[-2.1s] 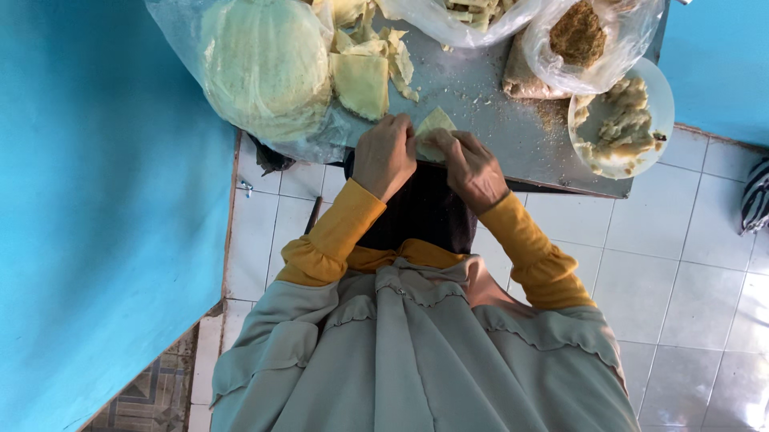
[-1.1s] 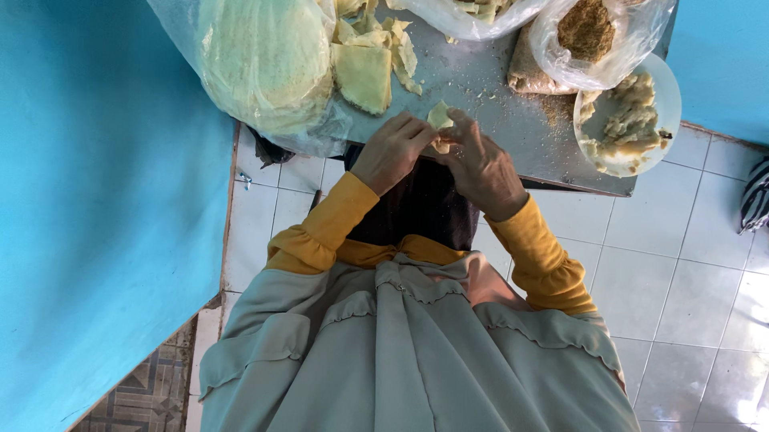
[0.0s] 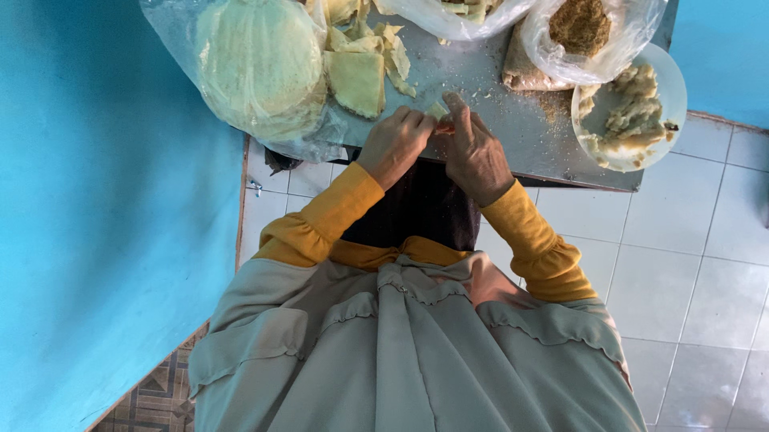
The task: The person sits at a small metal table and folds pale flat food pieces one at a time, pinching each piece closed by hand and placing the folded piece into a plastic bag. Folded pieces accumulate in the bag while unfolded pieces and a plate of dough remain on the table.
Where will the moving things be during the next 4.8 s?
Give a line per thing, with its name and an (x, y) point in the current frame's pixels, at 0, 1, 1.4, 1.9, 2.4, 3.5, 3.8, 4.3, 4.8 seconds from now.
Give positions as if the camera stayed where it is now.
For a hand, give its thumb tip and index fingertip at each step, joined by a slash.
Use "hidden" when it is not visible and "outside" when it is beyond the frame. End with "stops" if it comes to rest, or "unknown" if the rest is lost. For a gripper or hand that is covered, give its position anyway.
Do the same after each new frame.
pale triangular pastry wrapper: (437, 120) (423, 102) (432, 84) hidden hidden hidden hidden hidden hidden
pale triangular pastry wrapper: hidden hidden hidden (325, 55) (337, 58) (461, 121) (452, 114) hidden hidden
pale triangular pastry wrapper: hidden hidden hidden hidden hidden (475, 64) (458, 58) (455, 118) (455, 111)
left hand: (423, 130)/(427, 124) (419, 104)/(419, 60) (322, 79)/(316, 47) (300, 88)/(294, 58) (339, 89)/(326, 69) (435, 151)/(440, 130) (433, 146)/(439, 126) (427, 142)/(432, 134) (427, 133)/(431, 125)
right hand: (440, 133)/(448, 95) (441, 123)/(436, 81) (437, 64)/(439, 12) (333, 87)/(334, 32) (369, 50)/(379, 23) (510, 27)/(511, 13) (478, 62)/(488, 48) (485, 109)/(465, 86) (496, 85)/(462, 64)

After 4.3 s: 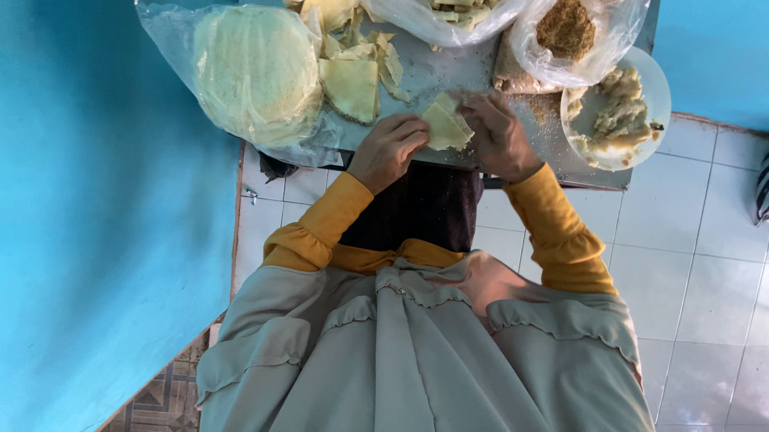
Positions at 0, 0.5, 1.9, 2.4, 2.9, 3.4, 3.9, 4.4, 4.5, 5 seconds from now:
pale triangular pastry wrapper: (446, 124) (446, 117) (437, 121) (433, 123) (436, 118) (460, 115) (464, 116) (437, 115) (443, 109) (446, 115)
left hand: (420, 146)/(424, 139) (419, 138)/(423, 130) (415, 139)/(414, 133) (411, 139)/(414, 131) (411, 132)/(413, 125) (437, 133)/(437, 128) (440, 136)/(436, 128) (428, 141)/(425, 132) stops
right hand: (473, 115)/(455, 93) (483, 93)/(452, 73) (497, 100)/(501, 40) (422, 100)/(459, 24) (453, 105)/(429, 91) (592, 40)/(569, 25) outside (433, 124)/(440, 112) (447, 133)/(438, 119) (465, 141)/(453, 122)

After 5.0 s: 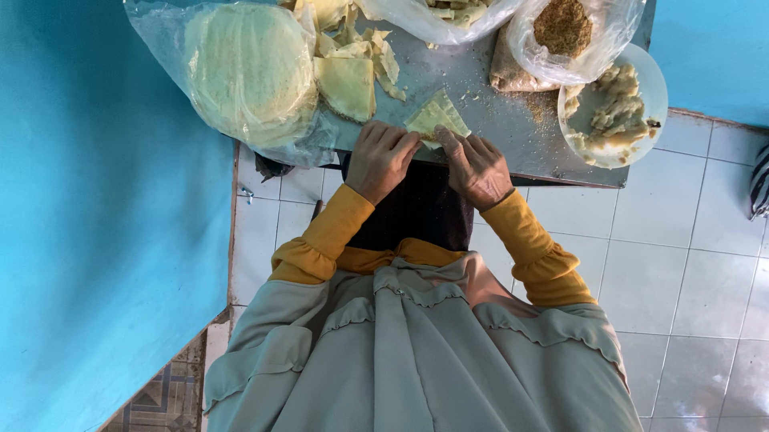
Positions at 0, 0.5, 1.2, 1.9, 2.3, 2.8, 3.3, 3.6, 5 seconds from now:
pale triangular pastry wrapper: (436, 121) (434, 122) (433, 123) (431, 127) (428, 128) (428, 125) (440, 123) (442, 119) (443, 107)
left hand: (417, 143)/(416, 137) (413, 150)/(420, 142) (413, 152)/(421, 145) (409, 156)/(416, 146) (411, 155)/(418, 146) (413, 147)/(423, 136) (425, 143)/(433, 133) (433, 130)/(431, 125) (445, 112)/(437, 70)
right hand: (456, 147)/(443, 128) (458, 146)/(446, 126) (459, 145)/(456, 125) (455, 142)/(452, 106) (455, 130)/(439, 95) (433, 150)/(439, 99) (450, 136)/(455, 94) (449, 127)/(453, 78) (465, 118)/(457, 73)

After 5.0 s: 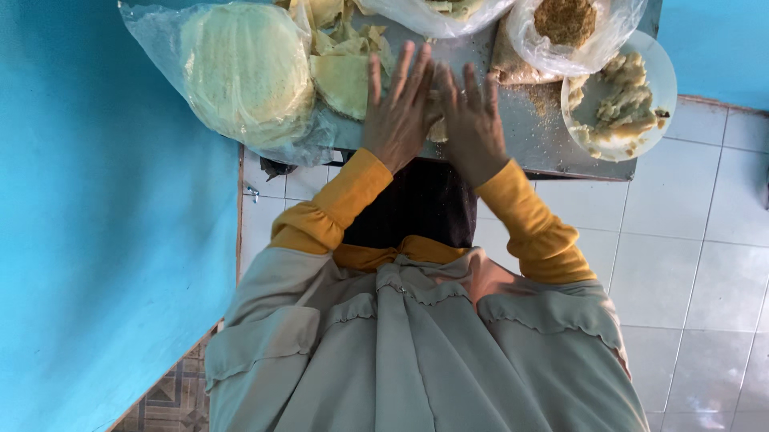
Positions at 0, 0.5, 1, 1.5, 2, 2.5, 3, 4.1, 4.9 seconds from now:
pale triangular pastry wrapper: (437, 130) (437, 130) (437, 130) (437, 130) (424, 118) (430, 137) (414, 132) (442, 112) (445, 107)
left hand: (435, 111)/(426, 68) (415, 121)/(407, 115) (417, 121)/(409, 119) (410, 127)/(404, 117) (408, 125)/(403, 119) (416, 140)/(421, 131) (411, 141)/(418, 130) (429, 113)/(428, 104) (430, 96)/(436, 59)
right hand: (458, 117)/(446, 71) (482, 34)/(478, 10) unknown

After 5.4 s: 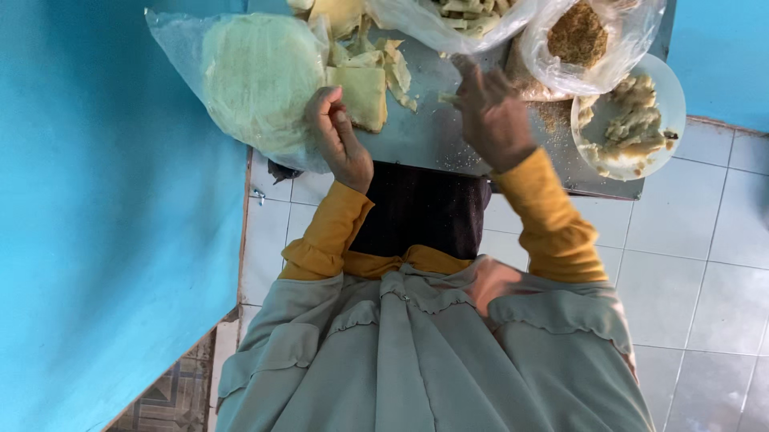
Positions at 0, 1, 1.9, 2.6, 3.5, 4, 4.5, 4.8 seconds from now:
pale triangular pastry wrapper: hidden (440, 61) (456, 134) (440, 133) (442, 135) (457, 135) (447, 133) (437, 135)
left hand: (342, 109)/(342, 84) (347, 105)/(349, 93) (437, 172)/(442, 150) (422, 170)/(430, 150) (426, 148)/(417, 125) (434, 131)/(427, 127) (419, 125)/(418, 126) (408, 126)/(411, 124)
right hand: (461, 86)/(459, 62) (449, 67)/(453, 51) (652, 112)/(624, 94) (466, 128)/(450, 104) (476, 137)/(458, 109) (619, 42)/(597, 27) (562, 18)/outside (568, 18)/outside

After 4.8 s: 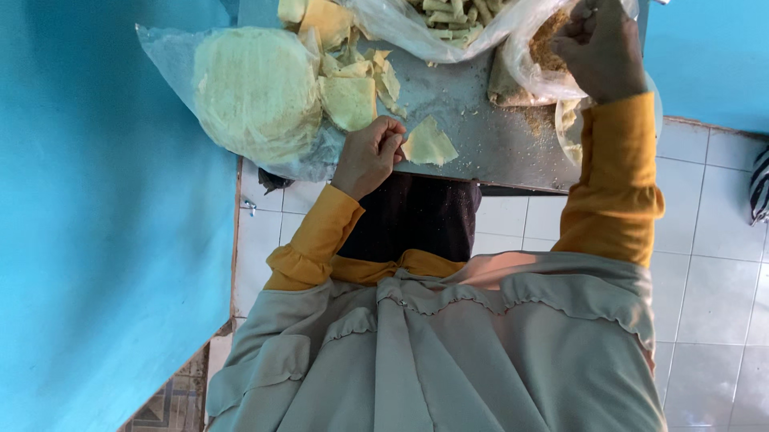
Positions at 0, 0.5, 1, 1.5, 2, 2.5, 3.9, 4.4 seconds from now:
left hand: (400, 135)/(403, 133) (401, 139)/(402, 135) (404, 156)/(412, 149) (406, 163)/(414, 151) (420, 150)/(421, 142) (429, 134)/(419, 126) (328, 105)/(329, 80) (316, 115)/(313, 91)
right hand: (546, 34)/(566, 11) (435, 151)/(428, 139) (460, 152)/(456, 123) (438, 156)/(435, 117) (437, 141)/(436, 100) (443, 139)/(441, 90) (459, 63)/(460, 23) (353, 108)/(352, 66)

